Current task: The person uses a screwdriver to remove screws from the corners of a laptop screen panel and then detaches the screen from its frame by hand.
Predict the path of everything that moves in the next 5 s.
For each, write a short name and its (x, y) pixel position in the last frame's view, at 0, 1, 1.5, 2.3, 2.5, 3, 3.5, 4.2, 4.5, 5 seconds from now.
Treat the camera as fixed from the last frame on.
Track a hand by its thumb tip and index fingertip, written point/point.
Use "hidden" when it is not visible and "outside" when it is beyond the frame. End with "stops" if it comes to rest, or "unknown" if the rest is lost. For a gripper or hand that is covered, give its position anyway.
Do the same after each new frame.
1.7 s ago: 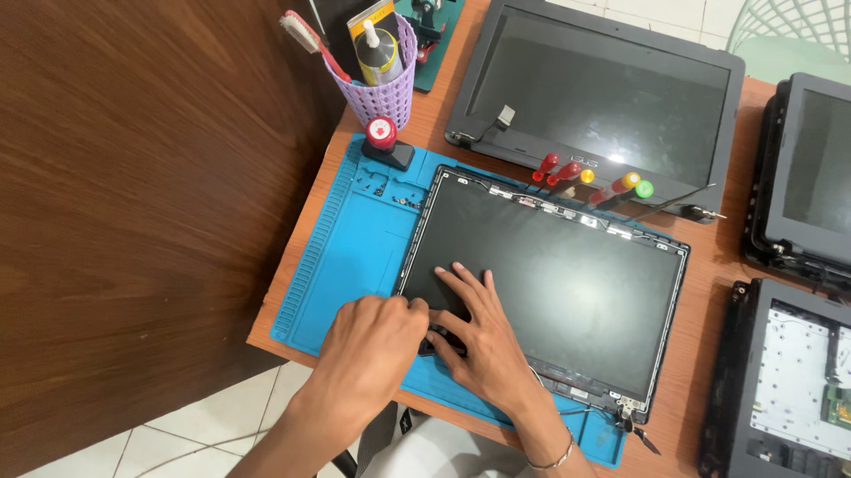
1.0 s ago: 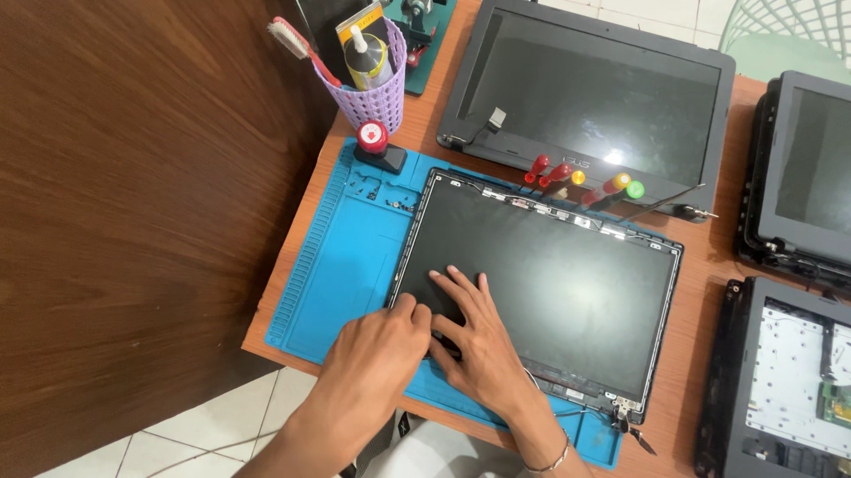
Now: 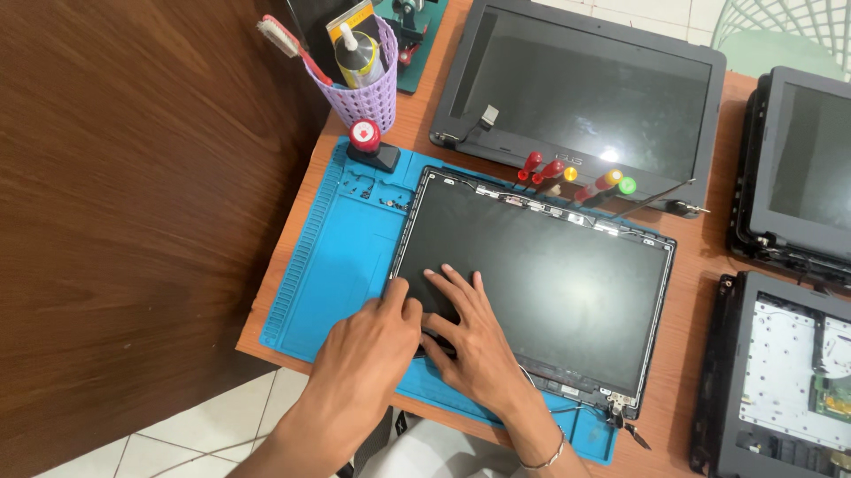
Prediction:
green-handled screwdriver: hidden hidden hidden hidden hidden hidden hidden hidden (385, 319) (346, 251)
left hand: (383, 346)/(396, 329) (382, 355)/(394, 341) (404, 332)/(386, 334) (373, 341)/(374, 335) (383, 340)/(380, 331) (389, 335)/(376, 336) (367, 342)/(372, 329) (395, 332)/(373, 333) (388, 326)/(367, 325) (339, 264)/(333, 256)
right hand: (423, 342)/(420, 325) (424, 345)/(420, 326) (423, 343)/(421, 325) (424, 341)/(418, 320) (425, 341)/(418, 319) (424, 342)/(418, 320) (424, 341)/(417, 320) (424, 340)/(417, 321) (425, 338)/(421, 313) (414, 289)/(416, 241)

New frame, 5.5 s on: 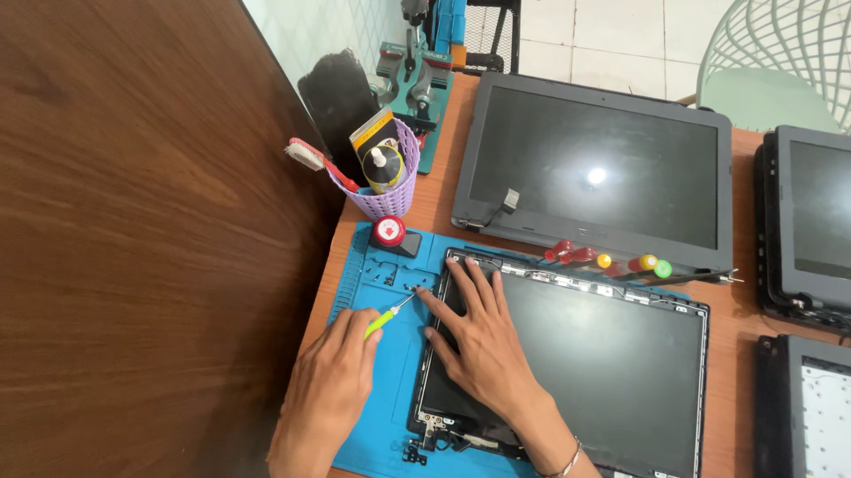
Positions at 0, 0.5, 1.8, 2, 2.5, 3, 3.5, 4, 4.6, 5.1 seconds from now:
left hand: (378, 333)/(373, 320) (375, 342)/(368, 330) (431, 470)/(432, 447) (419, 458)/(427, 448) (421, 460)/(428, 444) (417, 462)/(425, 443) (417, 460)/(425, 447) (414, 457)/(417, 447) (413, 468)/(427, 443) (415, 464)/(428, 440)
right hand: (428, 332)/(420, 290) (432, 330)/(427, 285) (449, 440)/(441, 414) stops

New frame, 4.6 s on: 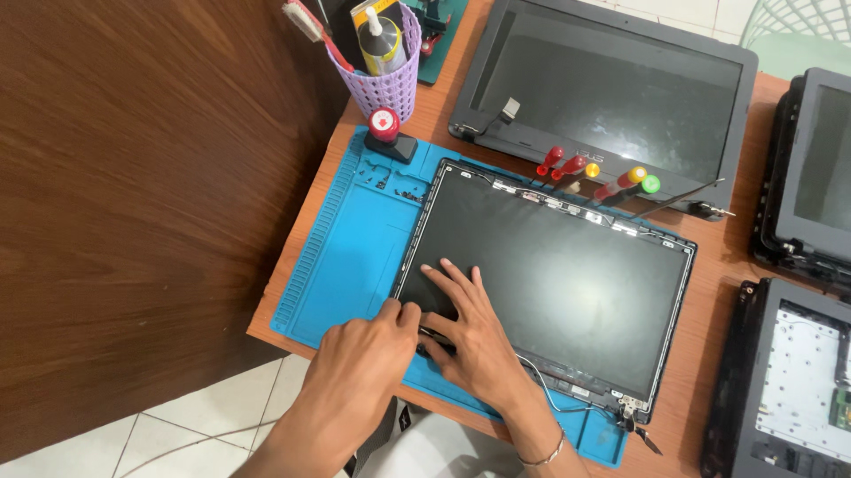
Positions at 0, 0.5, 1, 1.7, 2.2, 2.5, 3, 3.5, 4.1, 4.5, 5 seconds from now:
green-handled screwdriver: hidden hidden hidden hidden hidden hidden hidden hidden (379, 310) (359, 256) (366, 216)
left hand: (377, 355)/(394, 335) (380, 355)/(396, 335) (383, 354)/(392, 343) (383, 344)/(389, 335) (380, 344)/(386, 332) (383, 339)/(385, 330) (377, 353)/(387, 331) (393, 333)/(383, 328) (374, 323)/(363, 318) (346, 271)/(344, 259) (356, 228)/(354, 217)
right hand: (422, 346)/(416, 325) (424, 346)/(415, 324) (426, 346)/(413, 321) (425, 346)/(416, 324) (422, 344)/(417, 323) (421, 344)/(414, 321) (420, 344)/(414, 321) (423, 338)/(412, 317) (435, 316)/(423, 297) (425, 287)/(424, 246) (408, 241)/(408, 191)

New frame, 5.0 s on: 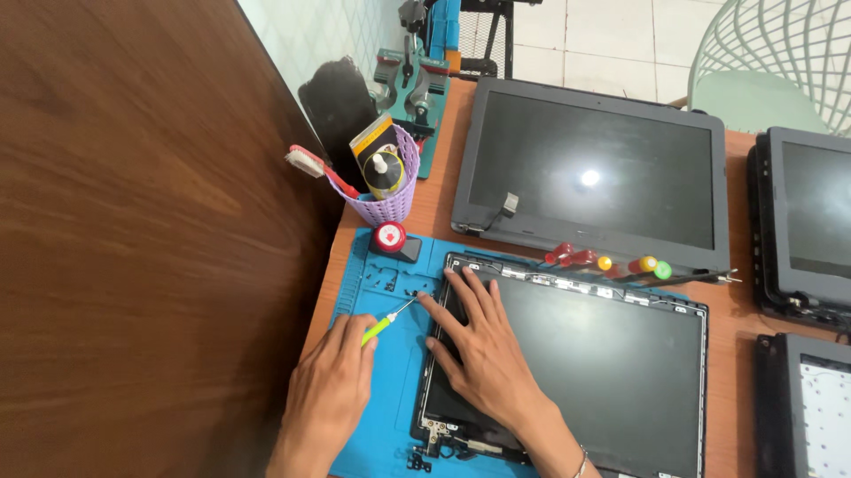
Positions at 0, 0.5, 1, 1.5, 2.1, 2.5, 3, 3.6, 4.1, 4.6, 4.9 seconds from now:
green-handled screwdriver: (382, 325) (376, 327) (372, 339) (399, 370) (565, 336) (611, 311) (626, 307) (667, 312) hidden hidden hidden
left hand: (374, 341)/(369, 327) (369, 340)/(364, 329) (366, 358)/(359, 336) (409, 385)/(400, 368) (602, 357)/(593, 338) (654, 327)/(640, 310) (670, 307)/(655, 293) (719, 332)/(719, 310) (739, 309)/(729, 286) (736, 302)/(724, 282) (752, 319)/(753, 270)
right hand: (428, 343)/(422, 293) (424, 333)/(419, 292) (443, 349)/(442, 296) (483, 384)/(488, 328) (610, 402)/(639, 345) (642, 359)/(676, 307) (635, 344)/(661, 301) (642, 356)/(674, 311) (652, 343)/(684, 301) (646, 337)/(676, 302) (646, 338)/(676, 299)

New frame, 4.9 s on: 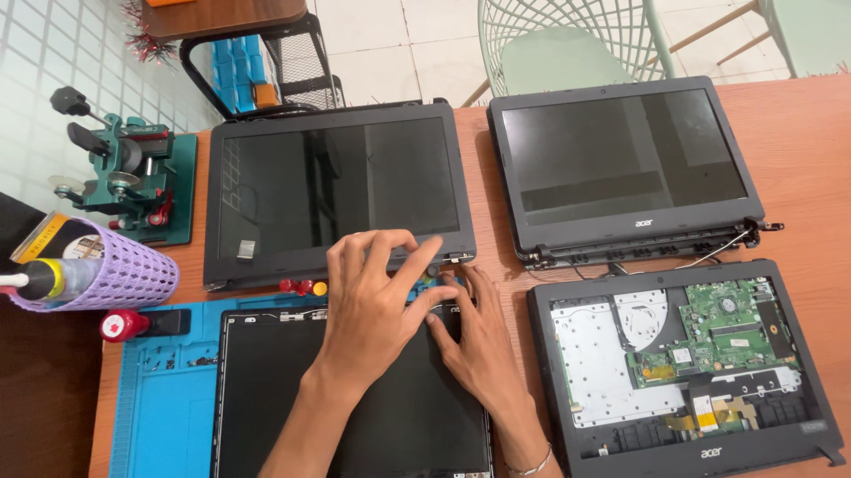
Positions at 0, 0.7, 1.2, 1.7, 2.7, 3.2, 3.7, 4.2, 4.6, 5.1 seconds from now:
laptop screen panel in bezel-less lid: (355, 398) (355, 398) (355, 398) (355, 398) (355, 398) (355, 398) (355, 398) (364, 400) (365, 396) (368, 386)
left hand: (449, 290)/(434, 246) (404, 269)/(397, 269) (395, 264)/(386, 270) (398, 279)/(388, 273) (401, 265)/(393, 265) (403, 274)/(392, 273) (332, 313)/(317, 287) (226, 423)/(217, 404) (217, 429)/(226, 405) outside
right hand: (431, 320)/(448, 275) (428, 320)/(441, 280) (425, 320)/(439, 278) (425, 320)/(439, 278) (424, 322)/(436, 281) (427, 325)/(439, 283) (431, 330)/(444, 287) (466, 377)/(491, 323) (465, 369)/(479, 311) (335, 462)/(323, 392)

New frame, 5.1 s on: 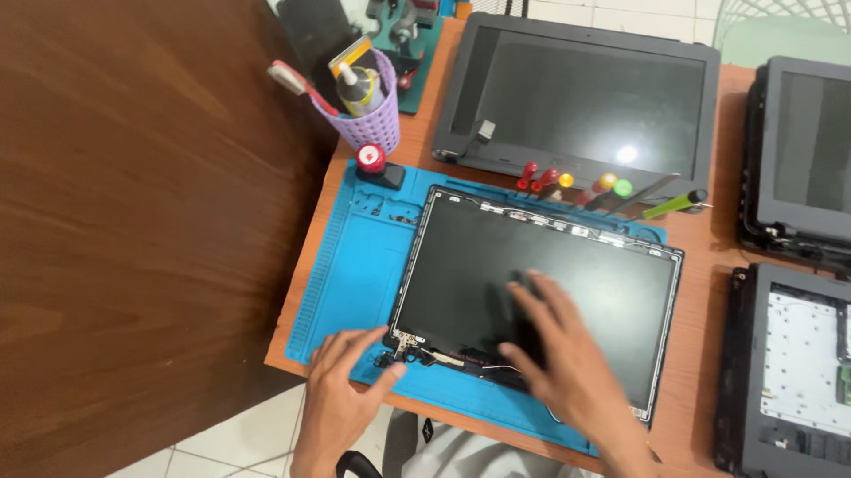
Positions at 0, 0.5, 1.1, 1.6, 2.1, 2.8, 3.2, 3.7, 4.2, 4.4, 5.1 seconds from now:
metal hinge with long thin bracket: (414, 264) (406, 268) (410, 268) (463, 287) (622, 323) outside outside outside outside stops
left hand: (397, 362)/(383, 329) (381, 372)/(385, 352) (375, 373)/(385, 354) (376, 378)/(392, 363) (475, 358)/(494, 350) (744, 382)/(771, 375) (757, 376)/(782, 370) (786, 380)/(806, 366) (647, 327)/(642, 326) (511, 307)/(508, 299) (411, 300)/(399, 276)
right hand: (504, 348)/(515, 283) (422, 369)/(416, 326) (424, 309)/(429, 265) (498, 282)/(490, 249) (738, 337)/(749, 285) outside outside outside outside (809, 415)/(824, 376) (658, 386)/(692, 342)

